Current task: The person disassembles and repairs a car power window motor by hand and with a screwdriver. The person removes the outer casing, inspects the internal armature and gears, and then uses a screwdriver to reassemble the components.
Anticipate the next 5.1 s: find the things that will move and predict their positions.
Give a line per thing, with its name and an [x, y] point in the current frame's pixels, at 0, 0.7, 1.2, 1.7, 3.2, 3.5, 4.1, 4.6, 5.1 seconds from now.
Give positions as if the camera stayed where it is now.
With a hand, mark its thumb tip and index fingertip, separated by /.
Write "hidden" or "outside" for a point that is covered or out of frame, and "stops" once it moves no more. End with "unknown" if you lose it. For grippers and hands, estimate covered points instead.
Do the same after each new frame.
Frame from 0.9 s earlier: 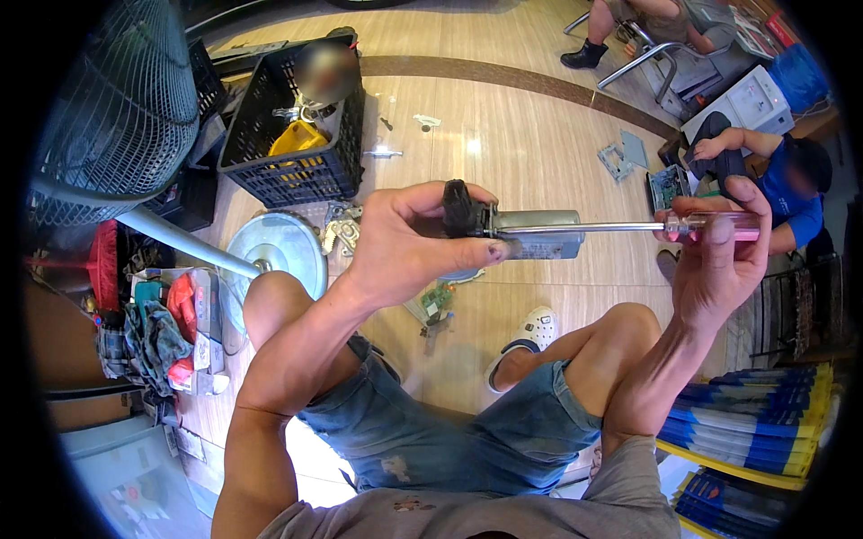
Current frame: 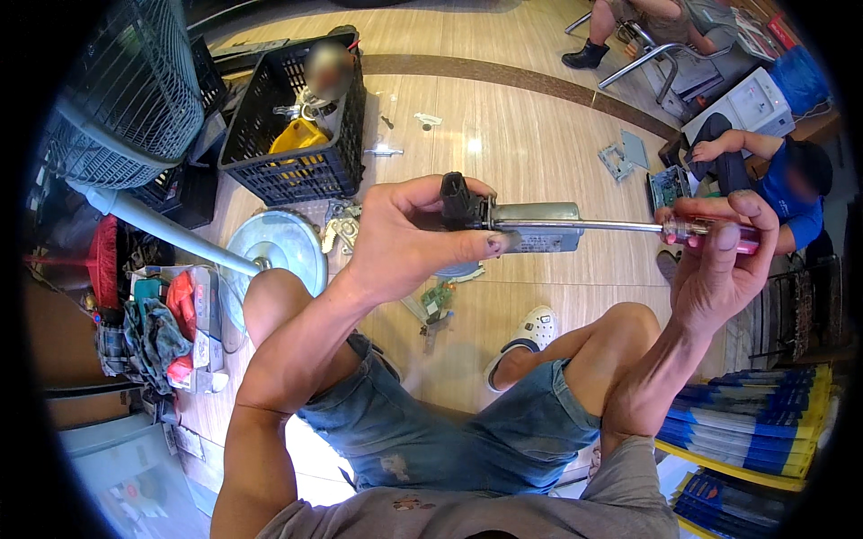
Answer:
car power window motor: [496, 226] [495, 232] [494, 229] [497, 242] [391, 214] [320, 184] [343, 192] [350, 185] [345, 193]
screwdriver with a translucent red handle: [647, 228] [644, 224] [643, 223] [645, 249] hidden [496, 296] [463, 382] hidden hidden
left hand: [498, 249]/[490, 199] [500, 254]/[492, 204] [492, 251]/[491, 193] [495, 264]/[495, 211] [425, 158]/[425, 149] [295, 147]/[318, 142] [322, 155]/[355, 157] [341, 149]/[368, 151] [335, 153]/[361, 156]
right hand: [709, 233]/[737, 190] [726, 231]/[744, 182] [724, 226]/[740, 187] [709, 284]/[740, 261] [639, 140]/[630, 144] [496, 254]/[492, 259] [451, 324]/[454, 322] [408, 332]/[416, 340] [402, 337]/[406, 344]

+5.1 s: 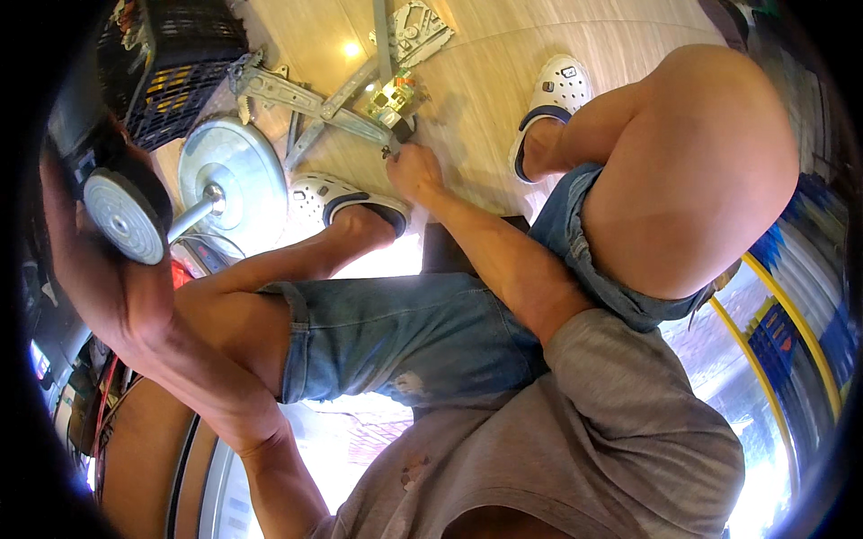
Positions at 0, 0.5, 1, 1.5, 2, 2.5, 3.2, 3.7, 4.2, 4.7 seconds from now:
car power window motor: [108, 168] [107, 176] [125, 173] [131, 183] [139, 175] [151, 168] [144, 148] [124, 161] [130, 171] [143, 165]
screwdriver with a translucent red handle: hidden hidden hidden hidden hidden [506, 133] [482, 164] [493, 184] [486, 193] hidden
right hand: [390, 158]/[401, 161] [397, 155]/[402, 159] [420, 106]/[422, 88] [419, 104]/[421, 91] [449, 91]/[447, 84] [478, 87]/[473, 82] [491, 115]/[487, 112] [498, 132]/[497, 128] [475, 130]/[478, 125] [443, 124]/[450, 119]

